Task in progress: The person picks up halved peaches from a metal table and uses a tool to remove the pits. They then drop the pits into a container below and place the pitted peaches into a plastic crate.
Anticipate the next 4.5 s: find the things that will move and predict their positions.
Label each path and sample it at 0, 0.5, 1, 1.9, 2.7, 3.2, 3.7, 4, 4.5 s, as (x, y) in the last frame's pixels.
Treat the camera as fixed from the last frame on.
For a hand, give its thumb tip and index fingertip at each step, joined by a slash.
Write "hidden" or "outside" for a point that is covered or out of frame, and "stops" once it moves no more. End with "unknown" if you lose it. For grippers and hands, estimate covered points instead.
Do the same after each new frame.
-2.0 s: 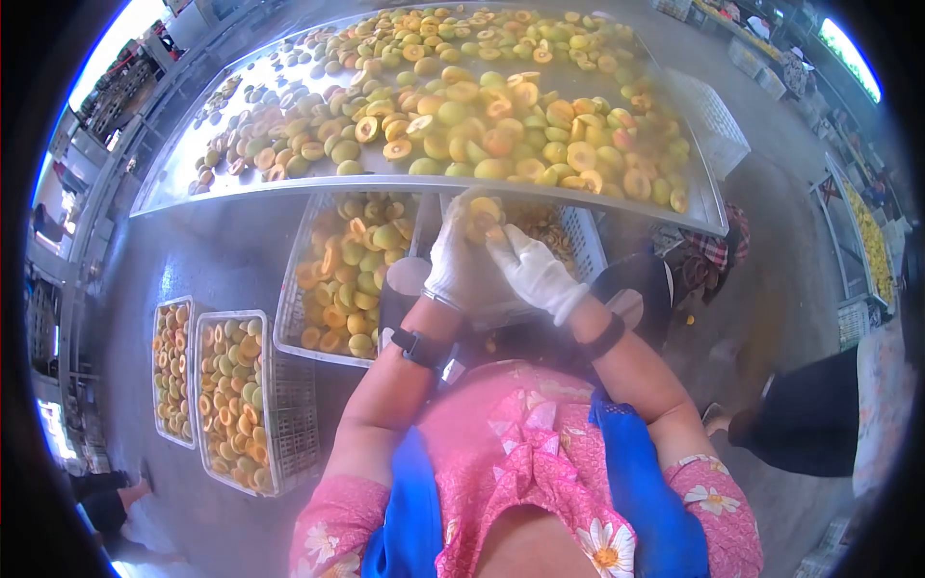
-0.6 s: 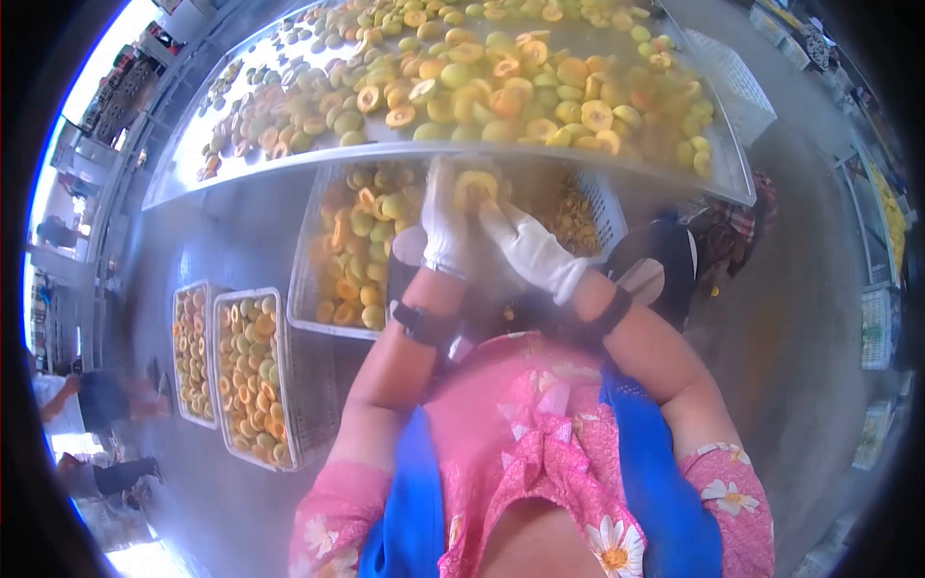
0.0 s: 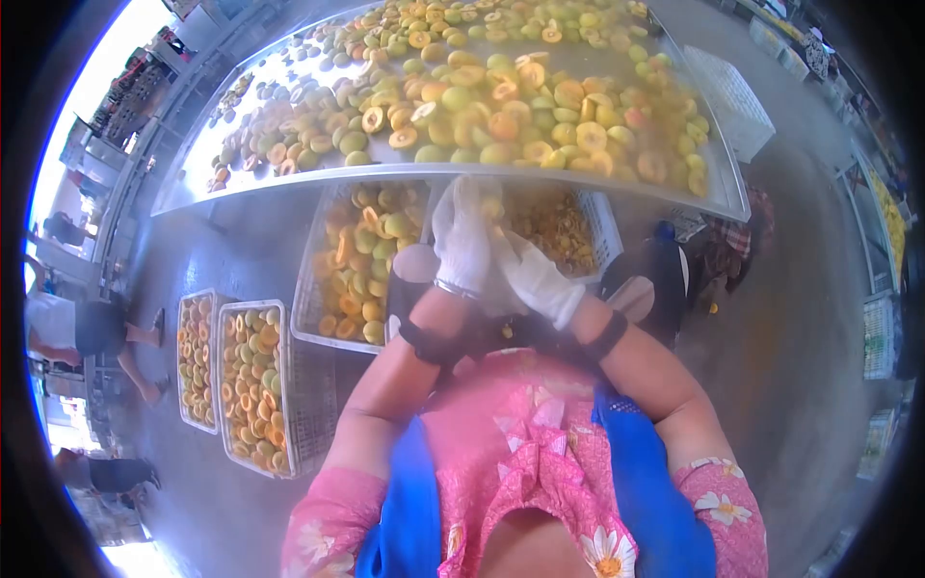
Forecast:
pitting tool with wooden handle: (497, 234) (498, 248) (517, 213) (506, 221) (466, 222) (457, 228) (456, 227) (463, 233) (479, 231)
yellow peach half: (490, 208) (500, 227) (418, 194) hidden hidden hidden hidden hidden hidden
yellow-green peach half: hidden hidden hidden (441, 154) (449, 209) hidden hidden hidden (466, 212)
left hand: (463, 177)/(492, 192) (493, 184)/(511, 217) (392, 165)/(409, 167) (420, 152)/(426, 137) (437, 200)/(453, 186) (387, 204)/(421, 205) (412, 196)/(432, 196) (423, 194)/(447, 203) (430, 188)/(460, 190)
right hand: (491, 233)/(482, 238) (506, 240)/(499, 277) (526, 209)/(516, 227) (507, 225)/(497, 243) (461, 226)/(467, 228) (453, 242)/(444, 245) (452, 234)/(433, 238) (457, 234)/(443, 239) (473, 234)/(462, 233)

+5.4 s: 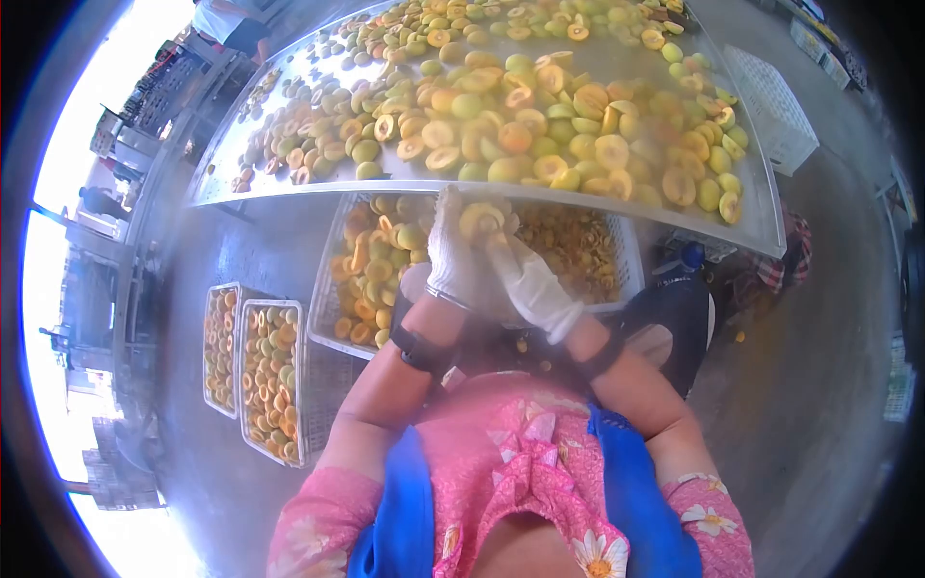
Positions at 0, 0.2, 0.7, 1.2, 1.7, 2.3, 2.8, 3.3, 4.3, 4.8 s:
pitting tool with wooden handle: (500, 240) (505, 233) (493, 255) (498, 265) (484, 280) (508, 244) (490, 233) (497, 235) (491, 257) (488, 264)
yellow-green peach half: (481, 221) (486, 217) (482, 235) (495, 243) (494, 253) hidden hidden hidden hidden hidden
yellow peach half: hidden hidden hidden hidden hidden (438, 157) (437, 154) (475, 219) (479, 238) (485, 242)
left hand: (452, 190)/(485, 197) (454, 189)/(488, 194) (454, 187)/(493, 214) (482, 194)/(511, 231) (490, 207)/(504, 240) (418, 170)/(401, 162) (449, 158)/(442, 147) (459, 200)/(475, 192) (453, 196)/(490, 215) (465, 197)/(498, 225)
right hand: (490, 243)/(482, 239) (500, 234)/(491, 233) (491, 255)/(487, 281) (502, 259)/(501, 297) (491, 266)/(488, 303) (522, 234)/(500, 255) (493, 239)/(483, 256) (492, 240)/(490, 235) (489, 255)/(484, 279) (489, 259)/(488, 287)

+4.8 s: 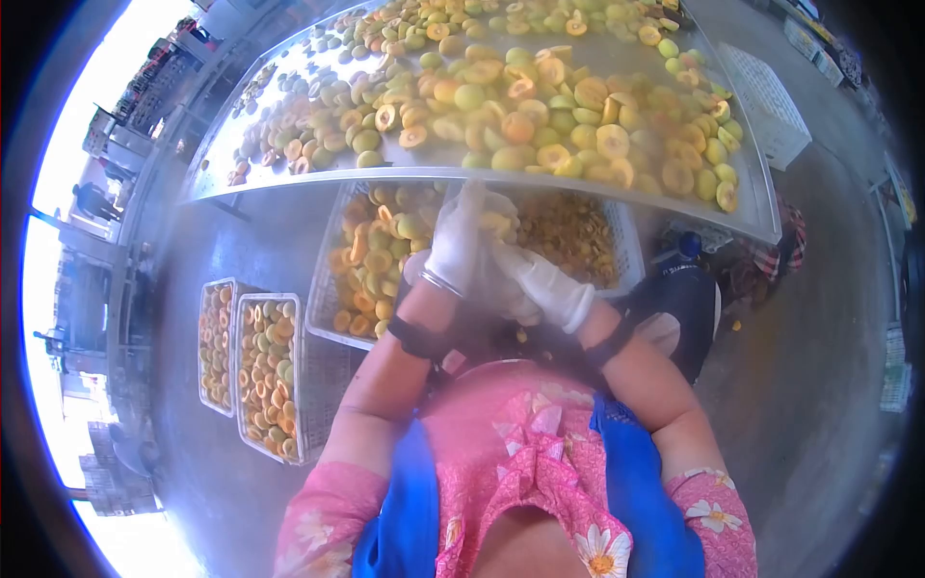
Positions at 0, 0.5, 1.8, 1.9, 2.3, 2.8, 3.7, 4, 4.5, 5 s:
pitting tool with wooden handle: (497, 246) (484, 254) (485, 238) (482, 235) (470, 239) (473, 259) (478, 263) (482, 276) (472, 277) (495, 226)
orange peach half: hidden hidden (440, 198) (446, 210) (459, 228) (460, 240) (470, 236) (487, 249) (463, 250) hidden
left hand: (475, 180)/(506, 208) (480, 194)/(503, 223) (427, 188)/(437, 175) (435, 198)/(452, 188) (438, 211)/(456, 204) (427, 208)/(465, 215) (437, 209)/(477, 220) (471, 222)/(492, 246) (433, 212)/(463, 232) (379, 269)/(360, 251)
right hand: (499, 240)/(497, 270) (491, 250)/(485, 278) (489, 239)/(484, 259) (484, 246)/(478, 253) (463, 244)/(463, 250) (463, 265)/(468, 258) (473, 261)/(467, 282) (475, 268)/(474, 301) (483, 265)/(474, 289) (489, 243)/(501, 231)

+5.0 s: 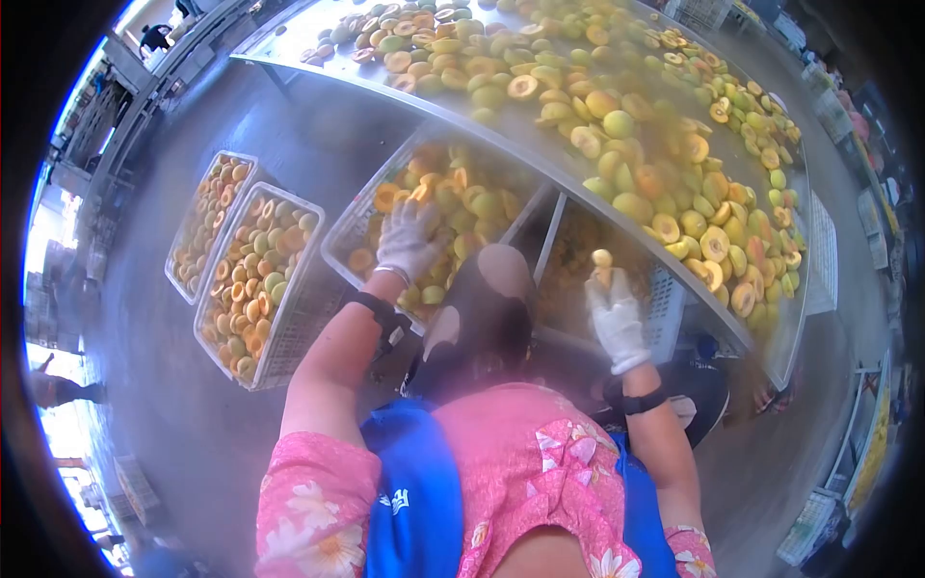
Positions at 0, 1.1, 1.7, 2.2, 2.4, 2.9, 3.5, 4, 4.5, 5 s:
pitting tool with wooden handle: (603, 269) (682, 210) (678, 204) (679, 203) (679, 202) (685, 212) (688, 213) (692, 208) (686, 207) (681, 205)
left hand: (447, 237)/(433, 207) (492, 169)/(489, 153) (424, 252)/(425, 233) (484, 263)/(483, 247) (457, 284)/(463, 274) (493, 159)/(483, 154) (535, 190)/(536, 174) (407, 201)/(406, 174) (423, 282)/(422, 254) (416, 199)/(410, 169)
right hand: (590, 282)/(605, 275) (668, 221)/(687, 203) (664, 210)/(673, 202) (667, 210)/(671, 204) (666, 212)/(675, 198) (671, 227)/(694, 204) (672, 228)/(694, 207) (673, 225)/(690, 211) (671, 216)/(685, 199) (666, 216)/(681, 199)

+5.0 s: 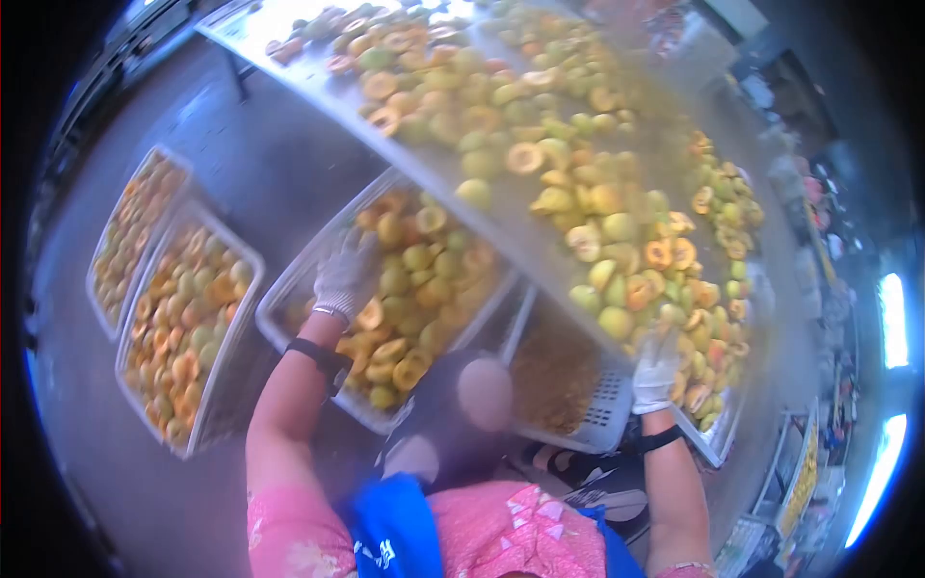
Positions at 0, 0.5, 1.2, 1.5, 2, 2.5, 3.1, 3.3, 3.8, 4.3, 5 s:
pitting tool with wooden handle: (666, 327) (661, 330) (665, 326) (666, 324) (665, 317) (666, 312) (662, 316) (664, 313) (656, 318) (630, 371) (582, 447)
left hand: (376, 272)/(372, 232) (411, 211)/(397, 184) (464, 235)/(456, 217) (479, 297)/(488, 277) (372, 299)/(365, 276) (413, 388)/(420, 354) (355, 368)/(361, 341) (347, 338)/(340, 314) (384, 297)/(380, 274) (613, 321)/(591, 296) (609, 301)/(600, 251)
right hand: (650, 336)/(666, 320) (646, 339)/(667, 324) (651, 340)/(673, 320) (652, 334)/(671, 315) (650, 327)/(654, 319) (650, 322)/(655, 314) (649, 323)/(659, 313) (649, 322)/(655, 313) (645, 328)/(659, 321) (547, 436)/(545, 436) (583, 457)/(575, 444)

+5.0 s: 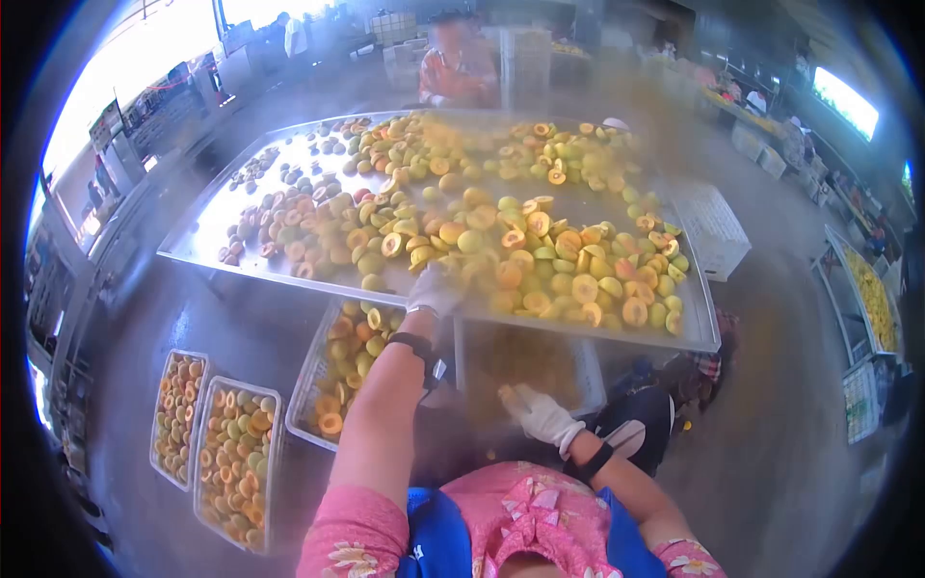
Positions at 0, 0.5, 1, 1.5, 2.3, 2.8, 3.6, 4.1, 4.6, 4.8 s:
pitting tool with wooden handle: (509, 396) (506, 371) (505, 371) (506, 381) (491, 390) (508, 381) (514, 395) (500, 410) (512, 380) (511, 378)
yellow-orange peach half: hidden (475, 333) (491, 359) (491, 365) (481, 374) (508, 363) (516, 380) (505, 391) hidden hidden
left hand: (466, 290)/(444, 266) (466, 325)/(476, 310) (466, 349)/(489, 330) (476, 352)/(496, 350) (454, 341)/(485, 351) (490, 341)/(509, 350) (509, 340)/(520, 364) (501, 349)/(509, 375) (393, 316)/(389, 312) (444, 293)/(428, 279)
right hand: (510, 402)/(506, 398) (503, 380)/(510, 382) (504, 381)/(500, 379) (502, 391)/(503, 373) (487, 393)/(483, 383) (506, 386)/(494, 395) (517, 395)/(513, 420) (509, 402)/(504, 429) (523, 377)/(510, 398) (523, 368)/(505, 390)

